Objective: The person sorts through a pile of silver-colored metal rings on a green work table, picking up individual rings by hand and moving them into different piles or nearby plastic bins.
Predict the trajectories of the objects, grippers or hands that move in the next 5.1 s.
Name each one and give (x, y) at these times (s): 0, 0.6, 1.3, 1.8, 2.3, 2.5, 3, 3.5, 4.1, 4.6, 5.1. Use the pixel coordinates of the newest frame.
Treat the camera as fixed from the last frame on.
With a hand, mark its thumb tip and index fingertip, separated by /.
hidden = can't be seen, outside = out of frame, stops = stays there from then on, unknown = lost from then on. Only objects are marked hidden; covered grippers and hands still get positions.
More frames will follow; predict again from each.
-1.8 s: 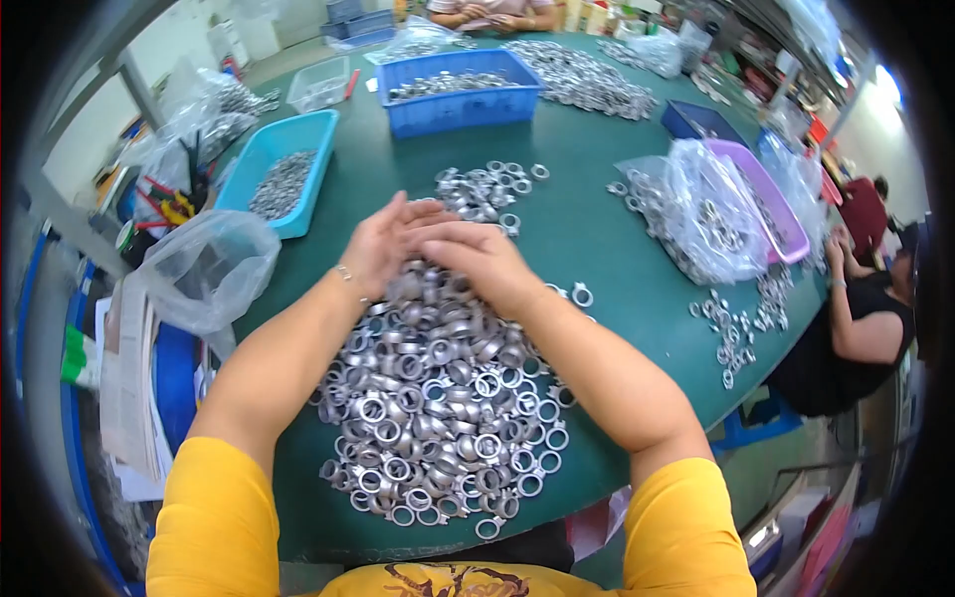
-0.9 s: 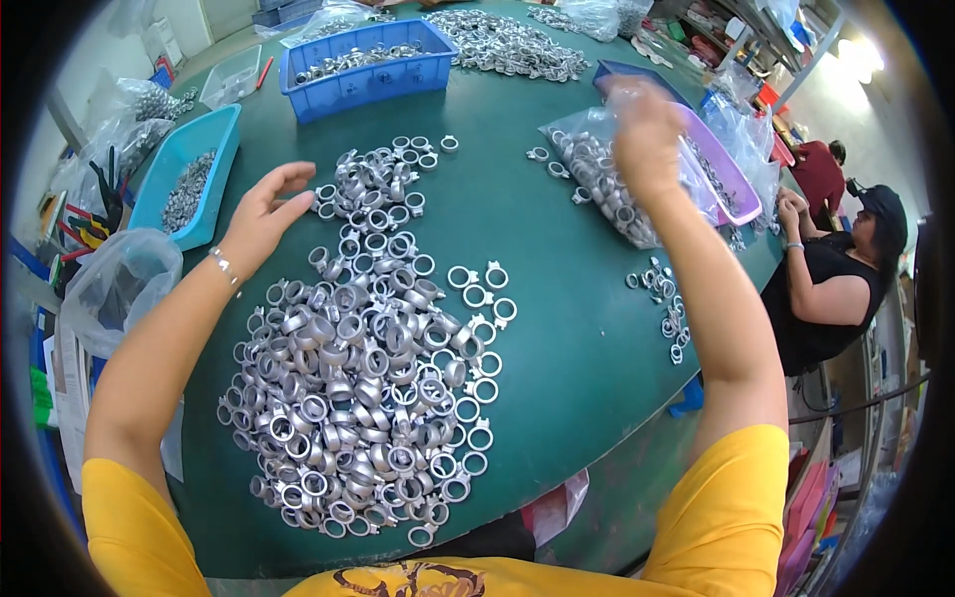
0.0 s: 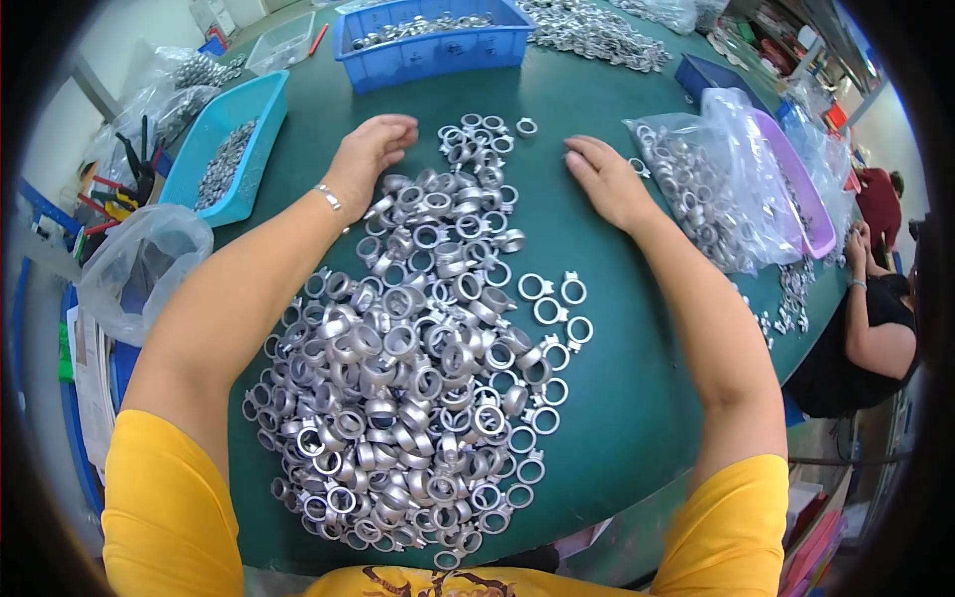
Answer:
clear plastic bag of rings: (713, 187) (713, 187) (713, 187) (734, 206) (717, 208) stops
bunch of silver rings: (445, 194) (430, 215) (452, 353) hidden hidden hidden hidden hidden hidden hidden hidden
silver metal ring: hidden hidden hidden hidden (617, 328) (522, 507) (521, 561) (531, 550) (553, 509) (562, 542) (559, 553)
silver metal ring: hidden hidden (495, 526) (495, 526) (495, 526) (495, 526) (495, 526) (495, 526) (506, 500) (520, 537) (516, 550)
left hand: (395, 124)/(412, 124) (420, 133)/(447, 134) (428, 321)/(445, 307) (379, 407)/(390, 392) (295, 431)/(293, 409) (303, 441)/(300, 418) (309, 438)/(305, 410) (307, 435)/(304, 408) unknown
right hand: (571, 158)/(574, 139) (455, 164)/(451, 161) (590, 196)/(603, 147) (649, 183)/(641, 163) (624, 336)/(624, 325) (534, 491)/(544, 487) (517, 553)/(522, 546) (524, 548)/(529, 547) (515, 493)/(538, 493) (525, 525)/(522, 514) (531, 531)/(529, 529)

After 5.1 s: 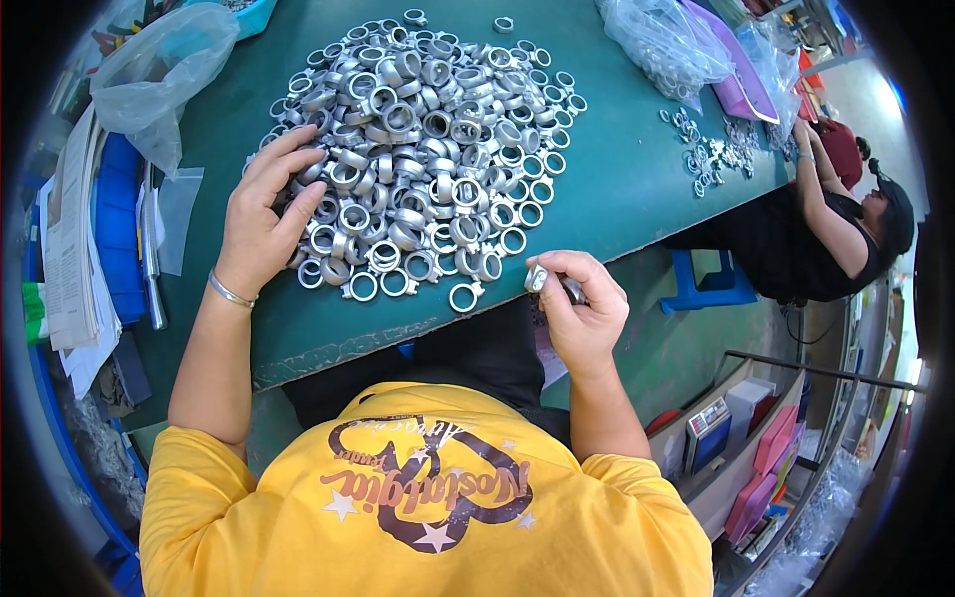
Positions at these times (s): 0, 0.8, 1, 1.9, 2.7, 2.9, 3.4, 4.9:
silver metal ring: (536, 278) (575, 260) (575, 265) (572, 282) hidden hidden hidden hidden
silver metal ring: (530, 213) (530, 213) (529, 213) (540, 262) (526, 296) (527, 297) (562, 324) hidden
silver metal ring: (512, 240) (512, 240) (512, 240) (512, 240) (512, 240) (512, 240) (512, 240) (563, 281)
right hand: (542, 272)/(542, 261) (576, 266)/(575, 234) (535, 230)/(535, 215) (538, 280)/(546, 267) (531, 286)/(525, 274) (531, 286)/(525, 274) (562, 329)/(560, 319) (554, 282)/(552, 257)

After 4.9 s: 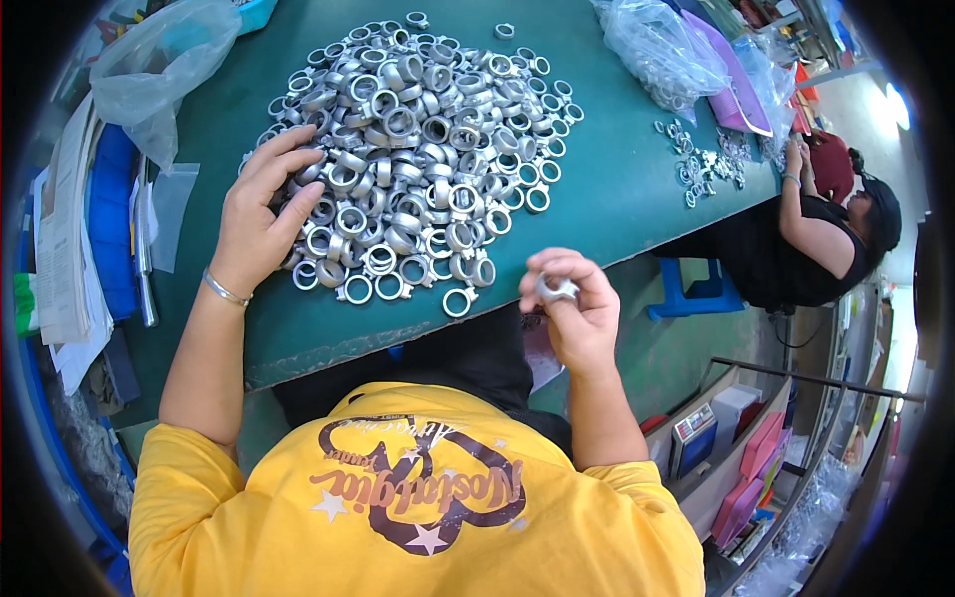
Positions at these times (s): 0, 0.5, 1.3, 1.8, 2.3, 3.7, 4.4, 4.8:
silver metal ring: (483, 272) (512, 274) (546, 315) hidden hidden hidden hidden hidden
silver metal ring: hidden hidden hidden (496, 222) (530, 268) (581, 251) (575, 286) (573, 289)
silver metal ring: hidden hidden hidden hidden hidden (542, 222) (568, 260) (567, 263)
left hand: (313, 186)/(314, 155) (315, 188)/(319, 154) (311, 187)/(312, 155) (311, 186)/(311, 153) (485, 513)/(515, 526) (460, 317)/(467, 303) stops
right hand: (547, 289)/(545, 264) (513, 284)/(518, 280) (547, 311)/(535, 305) (506, 241)/(516, 233) (534, 264)/(532, 245) (545, 231)/(548, 225) (571, 255)/(555, 237) (574, 258)/(562, 236)

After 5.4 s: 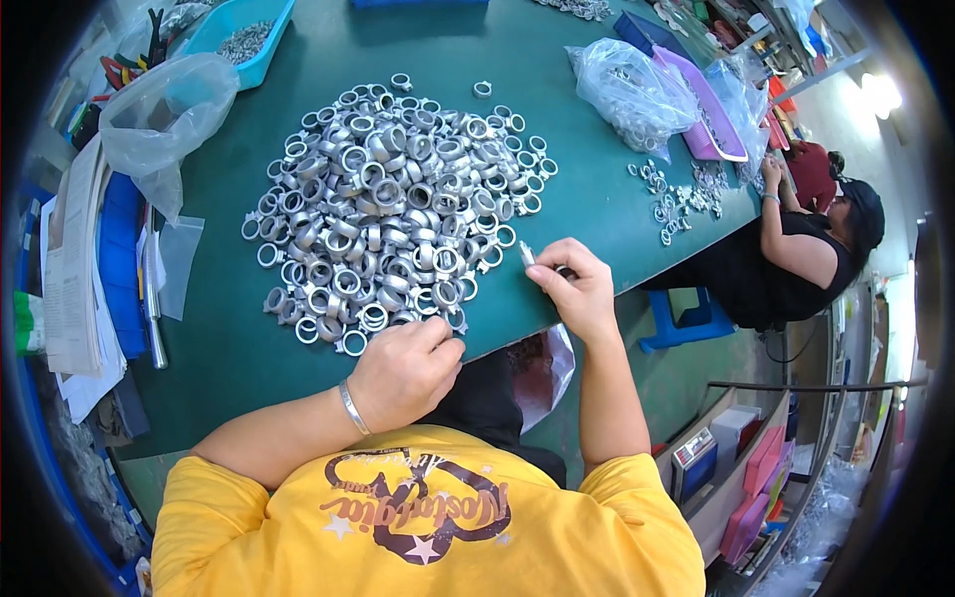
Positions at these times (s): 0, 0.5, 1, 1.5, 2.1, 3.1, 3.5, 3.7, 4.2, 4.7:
silver metal ring: (566, 273) (578, 320) hidden hidden hidden hidden hidden hidden hidden hidden
silver metal ring: (527, 255) (561, 308) hidden hidden hidden hidden hidden hidden hidden hidden
silver metal ring: (504, 236) (504, 236) (504, 236) (527, 266) (546, 271) (553, 313) (554, 317) (557, 316) hidden hidden
silver metal ring: hidden hidden (489, 257) (489, 257) (489, 257) (489, 257) (489, 257) (489, 257) (506, 277) (540, 291)
right hand: (528, 273)/(538, 268) (550, 331)/(562, 295) (546, 361)/(546, 350) (524, 282)/(530, 273) (537, 282)/(535, 251) (556, 282)/(538, 266) (554, 293)/(534, 275) (558, 291)/(540, 274) (516, 275)/(514, 259) (537, 289)/(534, 275)

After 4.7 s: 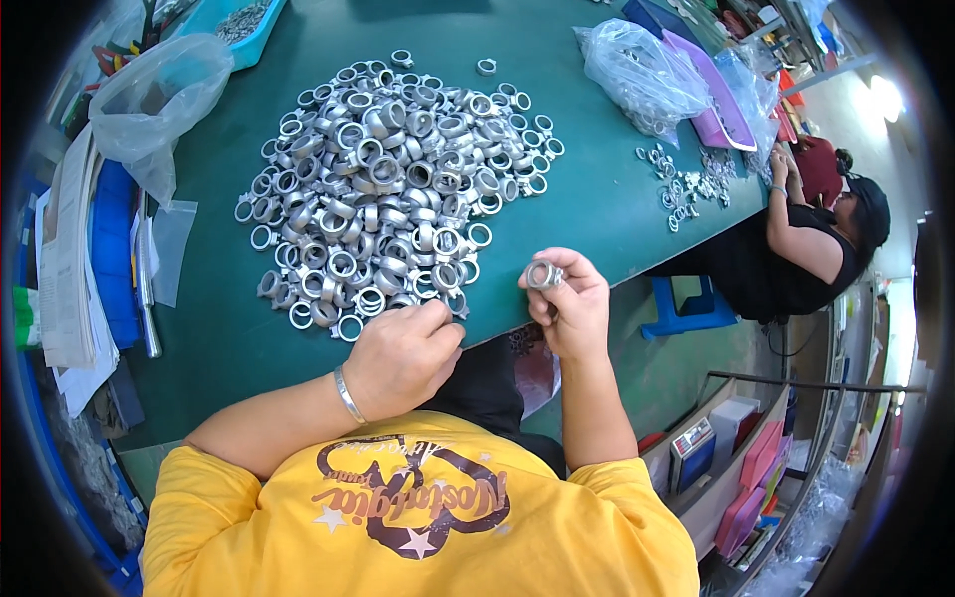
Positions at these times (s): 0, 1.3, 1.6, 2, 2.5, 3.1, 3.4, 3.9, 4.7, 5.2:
silver metal ring: (479, 234) (477, 233) (502, 252) (528, 270) (532, 278) (503, 293) (518, 306) (520, 300) (520, 287) (546, 322)
silver metal ring: hidden hidden (447, 242) (447, 242) (447, 242) (464, 290) (506, 274) (508, 287) (511, 257) (549, 298)
right hand: (539, 273)/(537, 258) (499, 253)/(495, 237) (500, 267)/(510, 254) (534, 262)/(513, 250) (539, 270)/(525, 248) (472, 297)/(477, 287) (510, 275)/(494, 260) (506, 274)/(498, 263) (538, 240)/(502, 233) (567, 270)/(536, 289)

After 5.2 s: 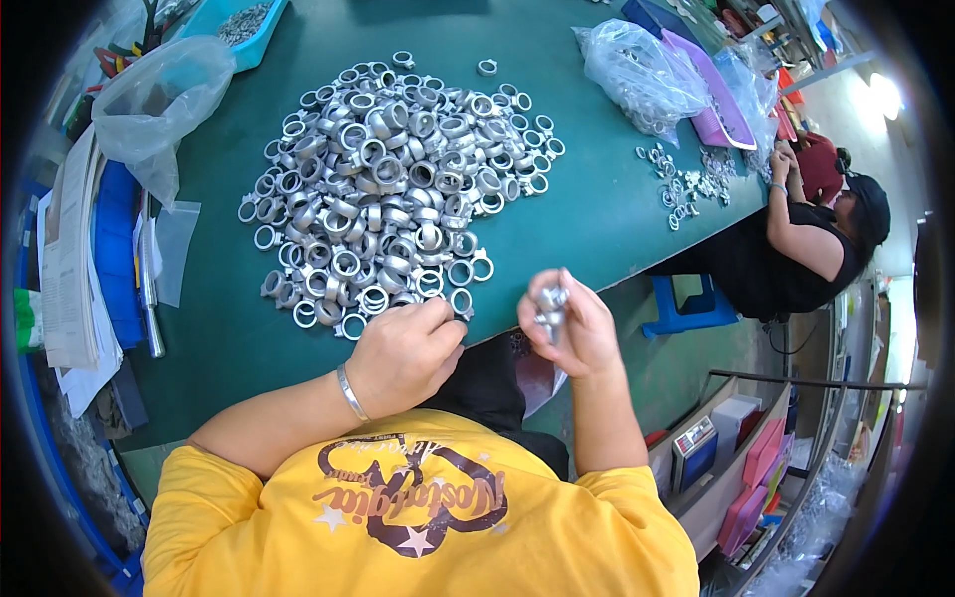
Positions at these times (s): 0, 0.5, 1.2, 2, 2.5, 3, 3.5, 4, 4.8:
silver metal ring: (480, 267) (480, 267) (514, 290) hidden hidden hidden hidden hidden hidden
silver metal ring: (460, 272) (460, 272) (460, 272) (460, 272) (499, 274) (531, 270) hidden hidden hidden
silver metal ring: hidden hidden (473, 240) (473, 240) (473, 240) (473, 240) (484, 252) (516, 259) (553, 293)
right hand: (569, 270)/(539, 288) (558, 336)/(563, 332) (513, 309)/(520, 300) (475, 269)/(484, 261) (502, 271)/(496, 265) (521, 279)/(536, 251) (491, 247)/(493, 240) (519, 257)/(513, 239) (552, 287)/(544, 266)

